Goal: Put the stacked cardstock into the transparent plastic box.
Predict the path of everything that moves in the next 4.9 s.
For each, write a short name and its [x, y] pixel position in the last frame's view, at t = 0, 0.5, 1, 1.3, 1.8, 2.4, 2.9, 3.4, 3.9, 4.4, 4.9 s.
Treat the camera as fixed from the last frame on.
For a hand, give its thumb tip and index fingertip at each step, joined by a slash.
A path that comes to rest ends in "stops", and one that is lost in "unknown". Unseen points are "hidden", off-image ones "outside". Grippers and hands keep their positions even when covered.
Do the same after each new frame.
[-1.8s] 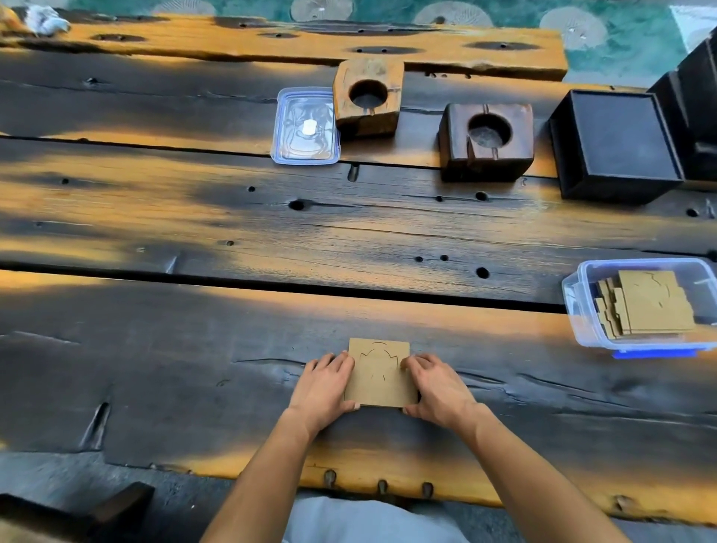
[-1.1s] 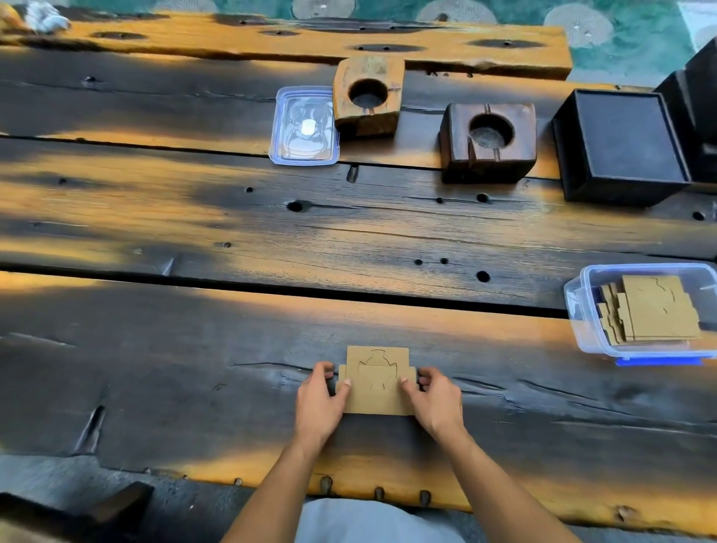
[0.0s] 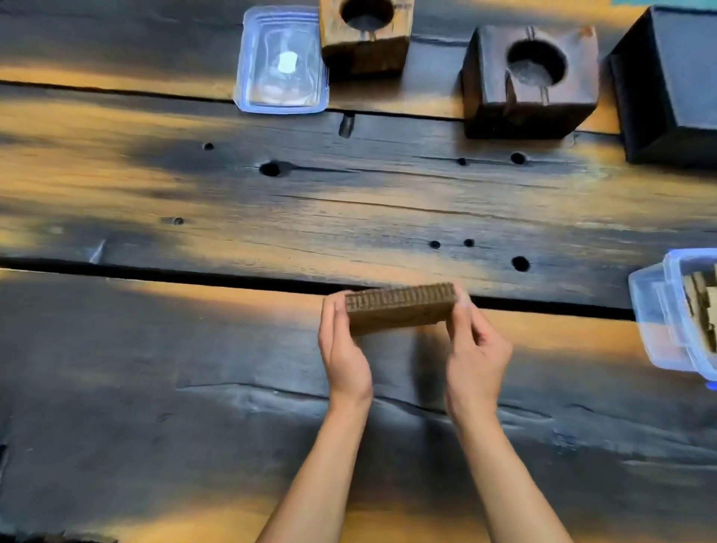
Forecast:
stack of brown cardstock: [400, 307] [409, 322] [411, 327] [436, 312] [511, 286] [689, 345] outside outside outside outside outside
left hand: [339, 303]/[357, 286] [346, 310]/[350, 300] [357, 315]/[355, 310] [445, 312]/[396, 297] [522, 294]/[454, 265] [681, 367]/[624, 321] outside outside/[708, 297] outside/[680, 282] outside outside
right hand: [460, 302]/[457, 284] [458, 323]/[456, 312] [465, 325]/[459, 314] [497, 290]/[484, 293] [566, 306]/[576, 291] outside outside outside outside outside outside

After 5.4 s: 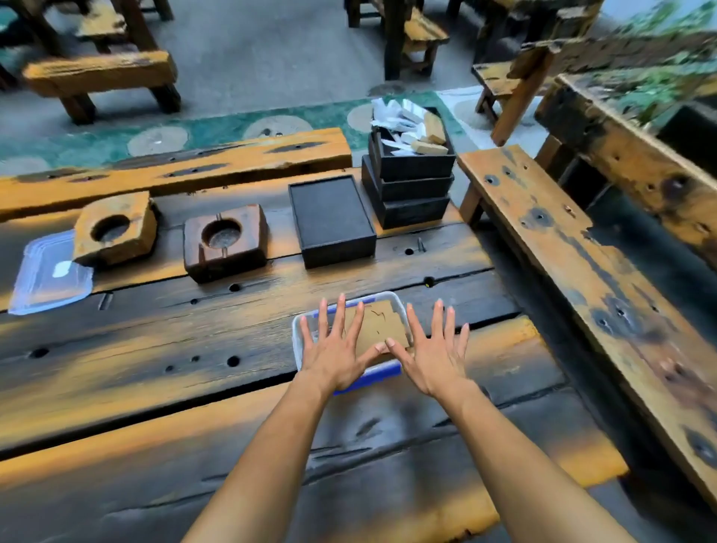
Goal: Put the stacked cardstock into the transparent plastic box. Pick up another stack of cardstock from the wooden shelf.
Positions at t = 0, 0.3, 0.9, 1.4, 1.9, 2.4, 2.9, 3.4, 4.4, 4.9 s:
left hand: [384, 341]/[359, 300] [394, 369]/[379, 318] [483, 481]/[485, 400] outside/[646, 529] outside unknown
right hand: [391, 338]/[413, 304] [411, 365]/[444, 333] [494, 469]/[560, 451] outside outside unknown

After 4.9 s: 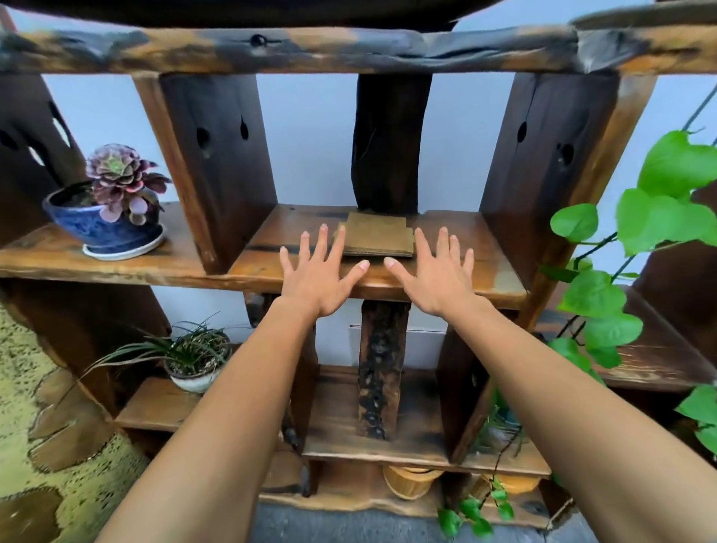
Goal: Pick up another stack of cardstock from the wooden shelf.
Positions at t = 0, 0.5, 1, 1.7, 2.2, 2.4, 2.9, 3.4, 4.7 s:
stack of brown cardstock: [376, 235] [373, 233] [376, 237] [367, 219] [375, 222] [371, 220] [376, 223] [371, 225] [381, 257]
left hand: [365, 260]/[340, 226] [361, 226]/[332, 206] [346, 231]/[336, 222] [321, 193]/[339, 203] [329, 198]/[347, 204] [325, 196]/[343, 205] [327, 190]/[344, 205] [374, 234]/[352, 216] [367, 276]/[342, 245]
right hand: [391, 257]/[421, 229] [377, 222]/[411, 216] [392, 237]/[405, 228] [402, 189]/[390, 210] [414, 204]/[397, 210] [415, 197]/[394, 206] [421, 209]/[399, 214] [395, 197]/[391, 213] [393, 269]/[416, 250]

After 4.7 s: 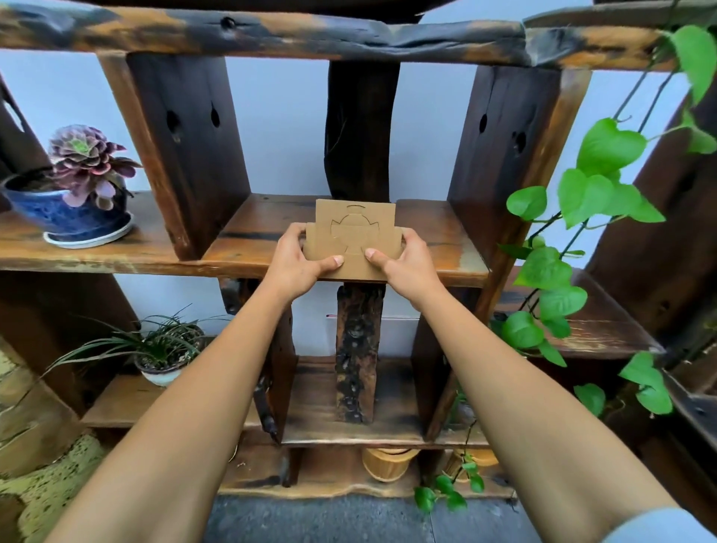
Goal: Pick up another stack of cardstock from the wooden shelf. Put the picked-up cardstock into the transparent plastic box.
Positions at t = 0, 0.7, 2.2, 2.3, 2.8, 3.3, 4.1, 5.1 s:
stack of brown cardstock: [354, 240] [385, 308] outside outside hidden hidden hidden hidden
left hand: [341, 257]/[316, 229] [367, 325]/[353, 291] outside outside unknown
right hand: [366, 249]/[387, 232] [395, 324]/[424, 310] outside outside unknown

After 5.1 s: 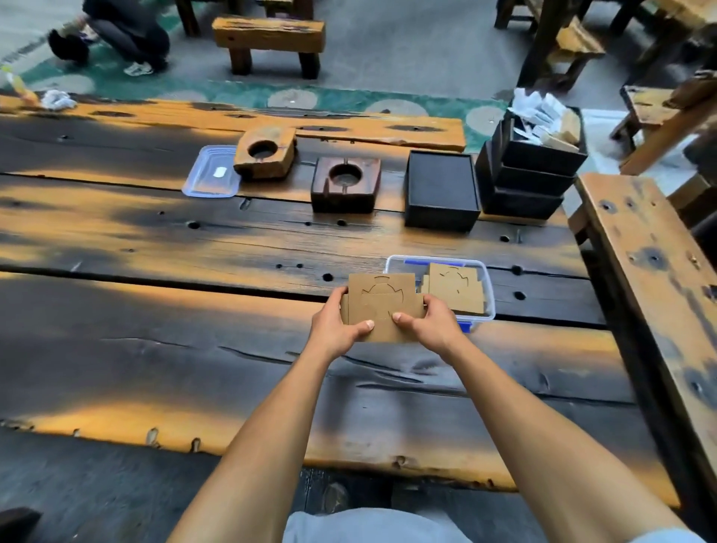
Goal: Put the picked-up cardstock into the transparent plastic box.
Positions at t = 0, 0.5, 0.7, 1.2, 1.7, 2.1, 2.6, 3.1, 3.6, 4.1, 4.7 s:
stack of brown cardstock: [382, 307] [446, 289] [459, 285] [457, 278] [450, 278] [451, 278] [453, 281] [450, 290] [428, 288] [429, 296] [427, 298]
left hand: [374, 325]/[350, 289] [440, 302]/[414, 271] [453, 295]/[427, 275] [453, 287]/[428, 279] [448, 291]/[425, 283] [450, 291]/[427, 283] [456, 283]/[431, 287] [455, 291]/[432, 295] [427, 295]/[406, 287] [423, 315]/[413, 285] [422, 311]/[405, 282]
right hand: [392, 315]/[405, 303] [456, 296]/[470, 285] [468, 291]/[485, 281] [469, 281]/[487, 273] [467, 284]/[482, 275] [467, 282]/[484, 267] [467, 284]/[494, 270] [468, 290]/[489, 283] [447, 285]/[457, 272] [430, 316]/[444, 281] [438, 317]/[446, 281]

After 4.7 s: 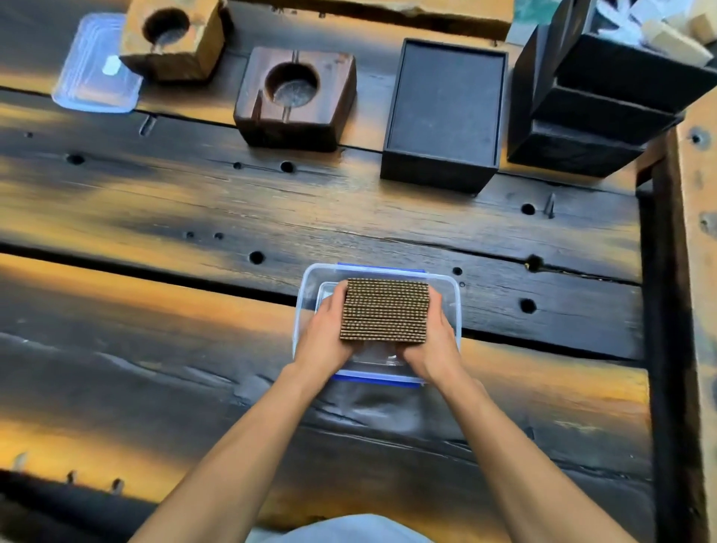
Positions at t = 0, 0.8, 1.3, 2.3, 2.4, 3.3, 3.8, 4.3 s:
stack of brown cardstock: [384, 311] [384, 316] [383, 316] [376, 325] [380, 317] [385, 329] [401, 321] [400, 320]
left hand: [373, 334]/[356, 284] [370, 346]/[354, 300] [371, 346]/[355, 298] [361, 363]/[335, 302] [364, 351]/[336, 310] [373, 352]/[355, 328] [391, 344]/[376, 316] [374, 287]/[351, 290]
right hand: [397, 339]/[417, 287] [399, 347]/[415, 306] [395, 347]/[415, 300] [387, 363]/[421, 301] [391, 351]/[421, 314] [439, 319]/[473, 284] [438, 327]/[458, 303] [433, 324]/[461, 302]

